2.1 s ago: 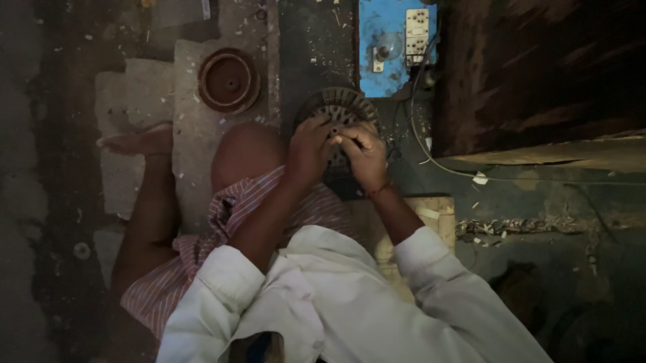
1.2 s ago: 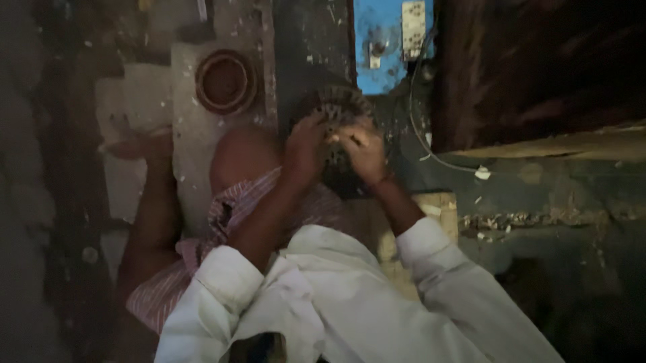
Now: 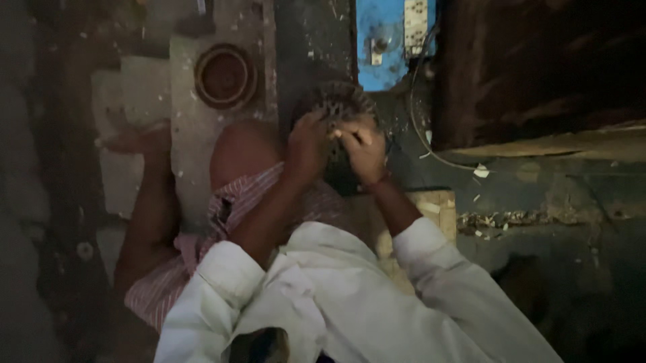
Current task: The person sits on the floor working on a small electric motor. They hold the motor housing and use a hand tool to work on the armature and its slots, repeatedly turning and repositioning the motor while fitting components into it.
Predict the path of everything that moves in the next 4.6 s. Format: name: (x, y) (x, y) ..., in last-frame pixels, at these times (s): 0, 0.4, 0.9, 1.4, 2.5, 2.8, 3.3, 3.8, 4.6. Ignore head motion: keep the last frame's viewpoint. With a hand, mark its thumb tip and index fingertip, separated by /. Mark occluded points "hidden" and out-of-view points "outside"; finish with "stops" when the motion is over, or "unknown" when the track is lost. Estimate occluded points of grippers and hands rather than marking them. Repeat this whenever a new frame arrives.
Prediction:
right hand: (341, 131)/(339, 129) (338, 131)/(340, 126) (335, 135)/(339, 121) (327, 140)/(334, 120) (329, 134)/(334, 113) (326, 147)/(338, 122) (318, 152)/(340, 123) stops

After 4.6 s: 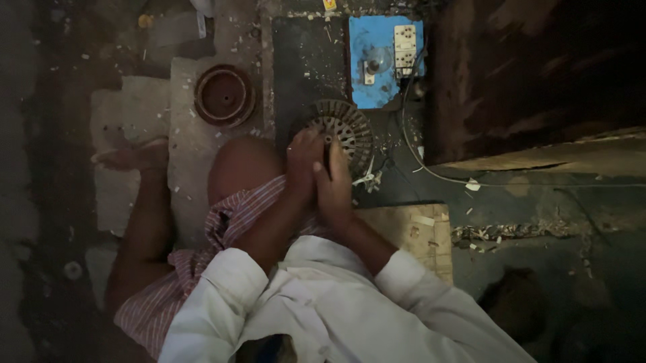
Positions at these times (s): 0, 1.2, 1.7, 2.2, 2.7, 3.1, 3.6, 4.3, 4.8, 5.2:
left hand: (324, 149)/(325, 137) (329, 152)/(327, 132) (309, 147)/(296, 141) (317, 141)/(304, 127) (322, 148)/(321, 128) (338, 138)/(333, 116) (344, 140)/(335, 122) stops
right hand: (317, 163)/(336, 135) (341, 142)/(334, 134) (353, 136)/(350, 131) (362, 130)/(358, 123) (370, 127)/(365, 121) (368, 146)/(364, 141) (355, 149)/(350, 143) (353, 155)/(350, 147) (352, 155)/(351, 147) (355, 150)/(352, 148)

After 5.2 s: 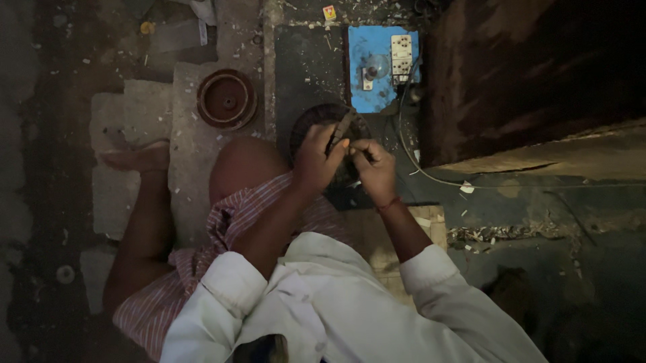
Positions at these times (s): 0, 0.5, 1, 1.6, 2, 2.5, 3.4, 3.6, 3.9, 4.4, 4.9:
left hand: (345, 142)/(338, 125) (342, 140)/(336, 124) (341, 144)/(337, 129) (347, 140)/(344, 123) (346, 142)/(347, 124) (347, 145)/(349, 128) (347, 145)/(347, 128) (345, 143)/(345, 124) (346, 146)/(357, 122) (348, 149)/(350, 130) (346, 145)/(350, 130)
right hand: (355, 150)/(352, 148) (350, 151)/(351, 146) (348, 147)/(347, 150) (346, 151)/(345, 152) (344, 154)/(340, 153) (346, 151)/(343, 152) (344, 155)/(338, 152) (344, 153)/(344, 143) (343, 150)/(341, 153) (342, 157)/(343, 154) (344, 156)/(341, 152)

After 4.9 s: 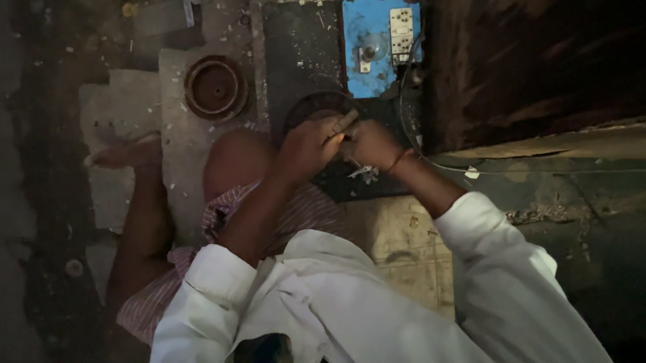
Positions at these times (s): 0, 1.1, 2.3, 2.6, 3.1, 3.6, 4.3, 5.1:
left hand: (342, 140)/(345, 123) (344, 145)/(347, 126) (354, 128)/(348, 110) (357, 120)/(359, 111) (359, 124)/(356, 107) (362, 126)/(360, 119) (358, 124)/(355, 111) (352, 118)/(348, 107)
right hand: (341, 148)/(338, 143) (339, 147)/(332, 146) (337, 141)/(335, 149) (344, 140)/(338, 144) (334, 146)/(340, 149) (345, 150)/(350, 148) (343, 148)/(348, 149) (336, 148)/(350, 136)

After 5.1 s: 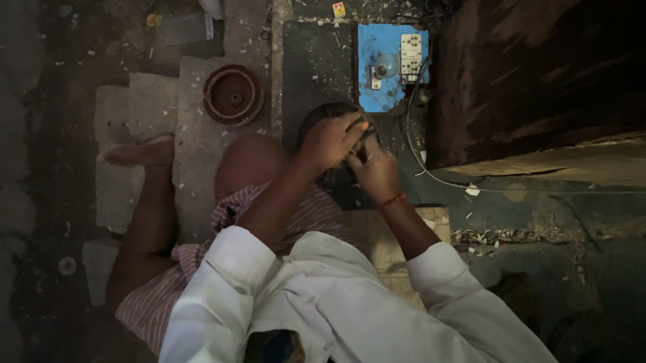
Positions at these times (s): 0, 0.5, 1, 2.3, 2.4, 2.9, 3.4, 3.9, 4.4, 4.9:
slotted metal armature with shaft: (348, 127) (335, 125) (288, 135) (229, 210) (230, 208) (230, 221) (207, 228) (217, 216) (195, 235) (193, 235)
round ribbed motor housing: (337, 143) (337, 143) (337, 143) (311, 61) (312, 63) (313, 66) (313, 66) (313, 66) (313, 62) (326, 96)
left hand: (366, 126)/(361, 117) (350, 110)/(350, 106) (270, 106)/(273, 114) (179, 198)/(210, 184) (180, 199)/(208, 185) (179, 214)/(205, 202) (156, 226)/(188, 209) (165, 211)/(195, 199) (141, 239)/(179, 220) (137, 237)/(174, 219)
right hand: (347, 155)/(361, 145) (379, 148)/(374, 144) (390, 140)/(391, 136) (338, 54)/(328, 55) (339, 60)/(332, 68) (341, 157)/(345, 151) (327, 146)/(337, 141) (342, 147)/(344, 139) (343, 77)/(334, 89) (350, 115)/(346, 122)

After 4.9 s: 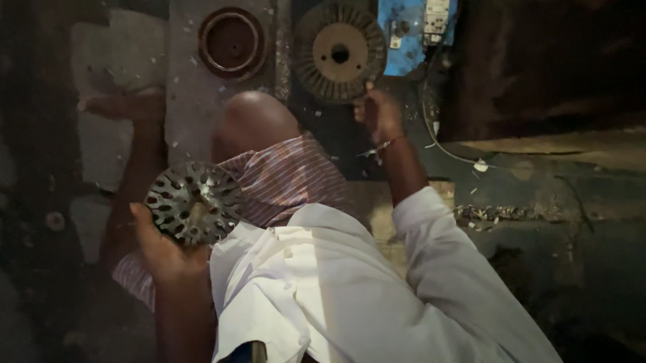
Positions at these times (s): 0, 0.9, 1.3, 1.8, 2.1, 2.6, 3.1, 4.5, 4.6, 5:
slotted metal armature with shaft: (194, 203) (277, 131) (323, 92) (335, 99) (341, 103) (343, 102) (345, 104) (357, 102) stops
round ribbed motor housing: (340, 53) (347, 90) stops
left hand: (133, 203)/(173, 184) (257, 142)/(253, 103) (319, 73)/(324, 66) (341, 89)/(342, 76) (352, 99)/(350, 78) (355, 98)/(350, 77) (357, 98)/(352, 78) (369, 100)/(364, 82) (369, 99)/(362, 78) (365, 98)/(358, 78)
right hand: (367, 77)/(361, 85) (370, 163)/(368, 164) (404, 142)/(400, 137) (387, 105)/(384, 102) (364, 112)/(361, 109) (375, 117)/(369, 113) (371, 120)/(371, 123) (368, 118)/(364, 119) (369, 114)/(365, 119) (367, 110)/(372, 116)

